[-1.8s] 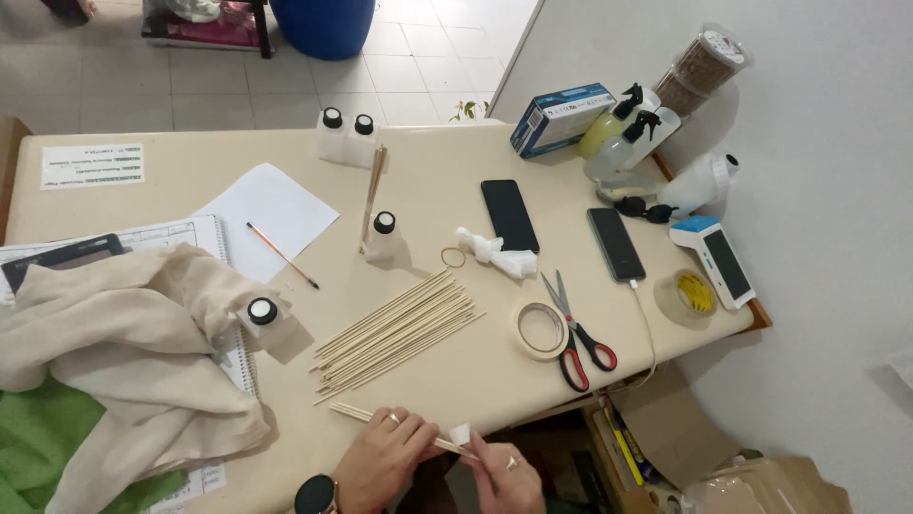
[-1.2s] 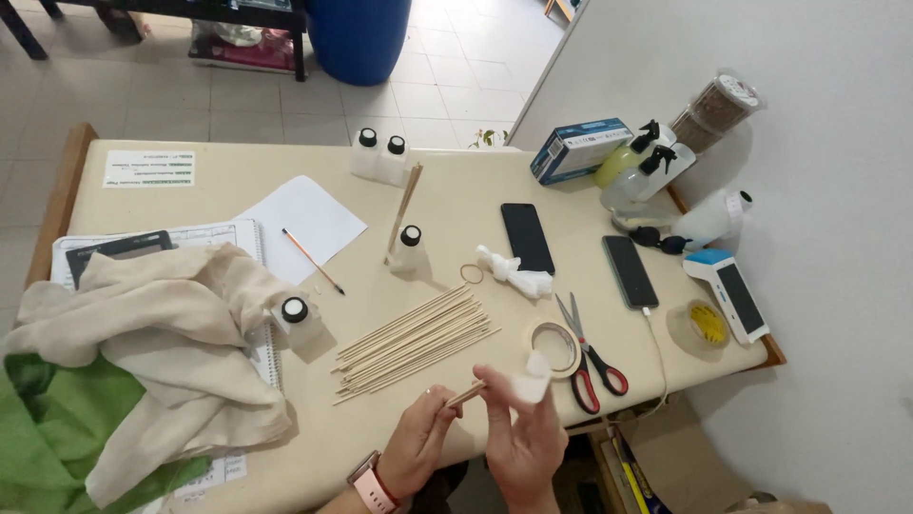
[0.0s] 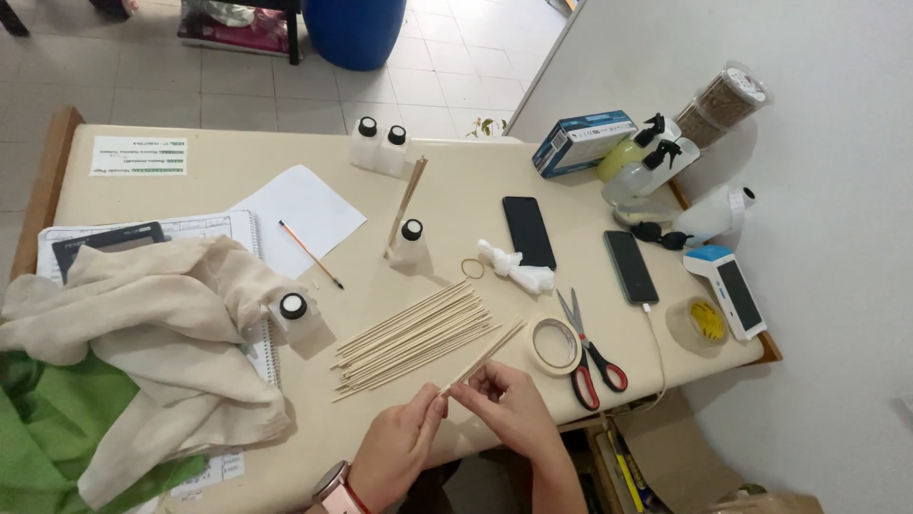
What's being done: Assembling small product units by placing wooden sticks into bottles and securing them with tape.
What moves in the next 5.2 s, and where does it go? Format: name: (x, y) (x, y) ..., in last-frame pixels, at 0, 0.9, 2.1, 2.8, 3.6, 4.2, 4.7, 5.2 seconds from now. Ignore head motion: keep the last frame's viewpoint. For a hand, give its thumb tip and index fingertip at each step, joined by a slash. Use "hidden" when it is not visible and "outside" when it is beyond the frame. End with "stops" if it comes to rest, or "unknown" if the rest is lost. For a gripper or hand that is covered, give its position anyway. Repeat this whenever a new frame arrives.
small bundle of wooden sticks: (459, 380) (478, 429) (435, 409) (432, 402) (438, 409) (439, 405) (445, 422) (445, 421)
piece of masking tape: hidden (468, 416) (442, 405) (439, 397) (453, 395) (447, 406) (444, 425) hidden
left hand: (442, 401)/(436, 420) (456, 420)/(417, 446) (440, 406)/(412, 416) (436, 406)/(407, 403) (418, 407)/(417, 411) (432, 410)/(420, 413) (441, 417)/(435, 458) (436, 421)/(427, 459)
right hand: (453, 387)/(476, 400) (474, 402)/(478, 393) (446, 399)/(450, 402) (440, 396)/(447, 396) (445, 399)/(450, 407) (449, 414)/(447, 399) (464, 432)/(445, 410) (446, 422)/(442, 402)

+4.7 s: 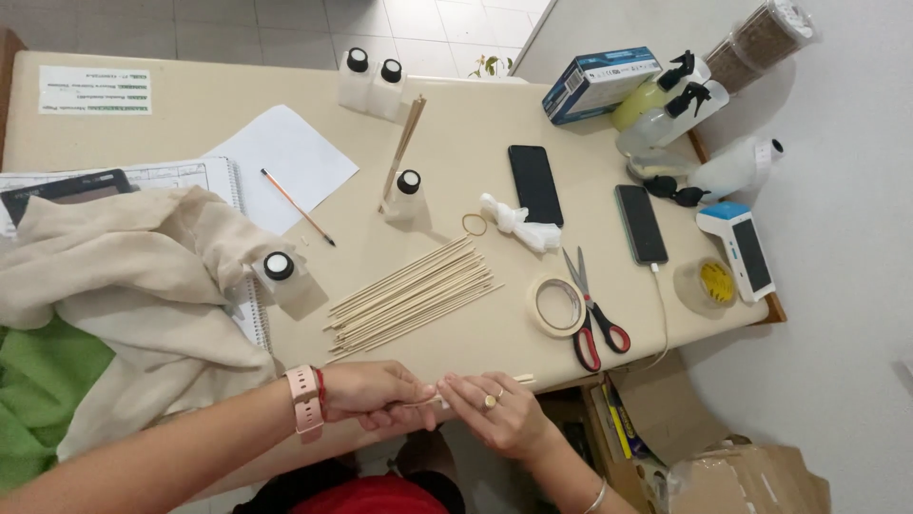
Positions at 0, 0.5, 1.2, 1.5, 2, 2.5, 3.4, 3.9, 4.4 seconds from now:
small bundle of wooden sticks: (442, 391) (442, 390) (414, 372) (424, 358) (439, 355) stops
roll of masking tape: (556, 306) (556, 306) (556, 306) (558, 305) (497, 362) (512, 362) (547, 307) stops
red and black scissors: (591, 308) (591, 308) (591, 308) (591, 308) (591, 308) (591, 308) (591, 308) (591, 308) (599, 339)
left hand: (438, 386)/(432, 426) (432, 391)/(423, 429) (379, 389)/(406, 356) (372, 377)/(397, 349) (473, 349)/(468, 330) (517, 280)/(505, 274) (588, 258)/(577, 267) (575, 254)/(594, 242) (582, 262)/(592, 245)
right hand: (462, 405)/(442, 381) (444, 393)/(440, 373) (440, 374)/(453, 328) (538, 335)/(546, 320) (505, 404)/(501, 397) (487, 421)/(502, 392) (531, 311)/(535, 313) (520, 310)/(540, 294) (595, 366)/(613, 340)

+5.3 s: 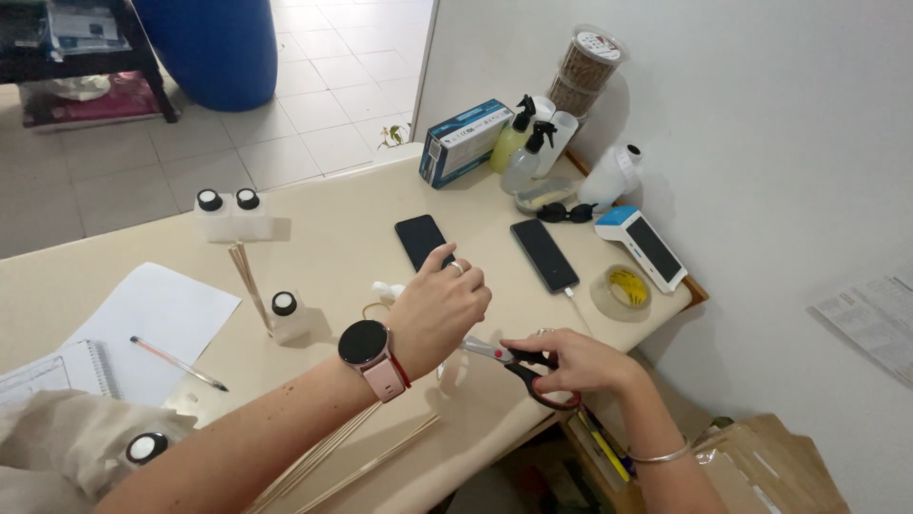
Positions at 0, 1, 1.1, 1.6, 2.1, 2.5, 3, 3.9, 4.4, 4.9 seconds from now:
small bundle of wooden sticks: (371, 464) (371, 464) (371, 464) (371, 464) (371, 464) (452, 424) (445, 429) (420, 442) (382, 388) (381, 404)
roll of masking tape: (451, 371) (457, 340) stops
red and black scissors: (511, 357) (536, 332) stops
piece of masking tape: hidden (363, 346) (374, 394) (363, 411) (355, 422) (470, 374) (473, 386) (438, 404) (452, 425) (426, 476)
small black-capped plastic bottle: (153, 451) (153, 451) (153, 451) (153, 451) (153, 451) (265, 482) (390, 441) (388, 434) (375, 440) (361, 467)
left hand: (477, 319)/(478, 301) (371, 361)/(365, 365) (367, 416)/(374, 408) outside (191, 499)/(157, 473) (279, 500)/(257, 458) (375, 459)/(388, 411) (404, 463)/(381, 409) (401, 476)/(379, 440) (383, 510)/(359, 483)
right hand: (536, 387)/(503, 345) (485, 370)/(478, 365) (450, 405)/(436, 406) outside (377, 470)/(370, 424) (444, 445)/(476, 390) (432, 442)/(477, 402) (410, 457)/(450, 422) (457, 444)/(468, 424) (427, 477)/(429, 467)

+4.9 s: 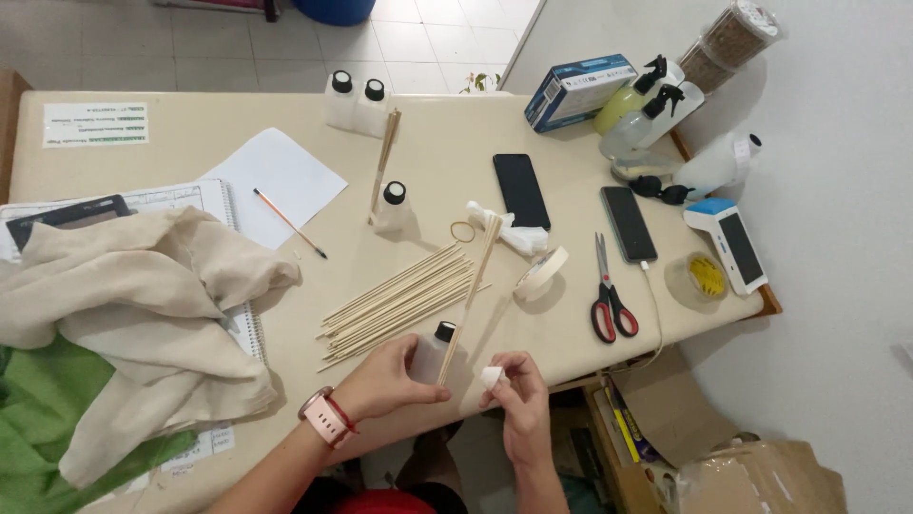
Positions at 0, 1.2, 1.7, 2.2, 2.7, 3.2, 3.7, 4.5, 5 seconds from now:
small bundle of wooden sticks: (468, 303) (473, 291) (464, 299) (464, 302) (463, 303) (493, 293) (505, 297) (503, 296) (525, 316)
piece of masking tape: (492, 377) (449, 365) (445, 367) (440, 366) (432, 371) (447, 357) (452, 357) (447, 337) (450, 331)
small black-capped plastic bottle: (434, 354) (431, 350) (427, 350) (430, 351) (429, 351) (448, 338) (455, 341) (455, 328) (459, 334)
left hand: (450, 393)/(429, 367) (446, 388)/(416, 365) (442, 390)/(407, 366) (441, 390)/(420, 363) (441, 393)/(419, 363) (455, 377)/(443, 318) (461, 373)/(452, 325) (426, 340)/(427, 327) (430, 354)/(424, 347)
right hand: (494, 377)/(495, 371) (439, 362)/(471, 373) (457, 364)/(466, 370) (459, 354)/(458, 343) (443, 364)/(444, 339) (457, 354)/(467, 329) (452, 357)/(472, 325) (450, 349)/(470, 320) (456, 348)/(474, 325)

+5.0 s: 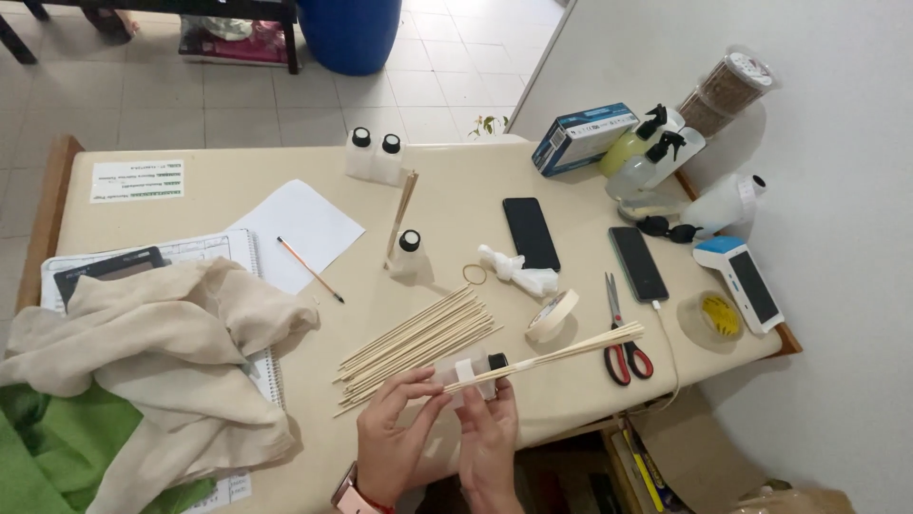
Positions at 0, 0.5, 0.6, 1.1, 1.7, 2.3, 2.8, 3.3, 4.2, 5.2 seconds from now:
small bundle of wooden sticks: (539, 358) (520, 317) (500, 271) (456, 215) (437, 206) stops
piece of masking tape: (465, 373) (451, 329) hidden hidden hidden hidden hidden hidden hidden hidden
small black-capped plastic bottle: (474, 376) (466, 328) (477, 281) (454, 244) (442, 243) stops
small bunch of loose wooden sticks: hidden hidden hidden hidden hidden hidden hidden (446, 341) (447, 349) (515, 333)
left hand: (446, 396)/(440, 390) (421, 389)/(402, 355) (404, 371)/(386, 337) (402, 283)/(370, 232) (404, 259)/(398, 216) (400, 330)/(395, 335) (399, 327)/(398, 329) (435, 355)/(433, 361) (439, 368)/(439, 367) (445, 358)/(445, 354)
right hand: (471, 389)/(488, 366) (454, 343)/(491, 315) (455, 301)/(488, 275) (430, 247)/(470, 231) (441, 272)/(452, 218) (451, 351)/(447, 338) (433, 367)/(435, 360) (453, 361)/(449, 349) (467, 352)/(463, 359) (495, 336)/(481, 353)

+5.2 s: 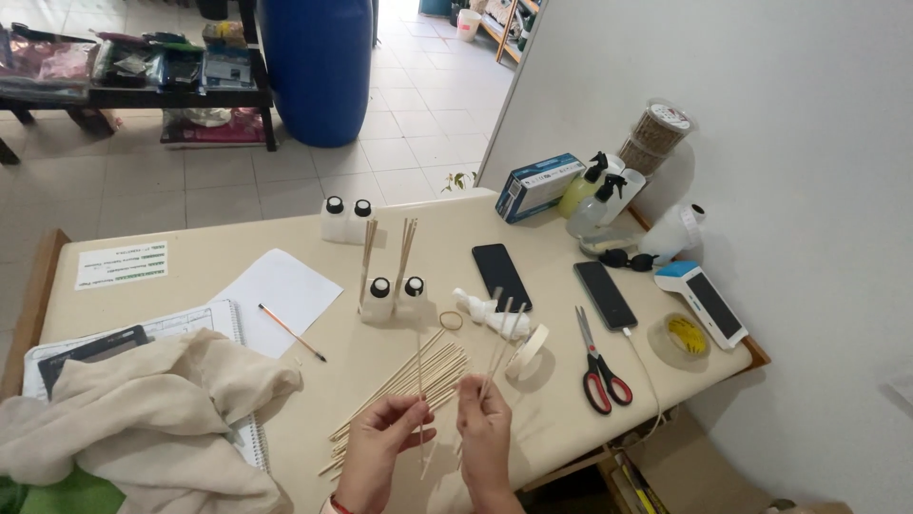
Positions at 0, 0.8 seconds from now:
small bunch of loose wooden sticks: (488, 374) (525, 405)
left hand: (424, 408)/(423, 404) (419, 350)/(405, 360)
right hand: (469, 380)/(458, 398) (522, 395)/(496, 422)

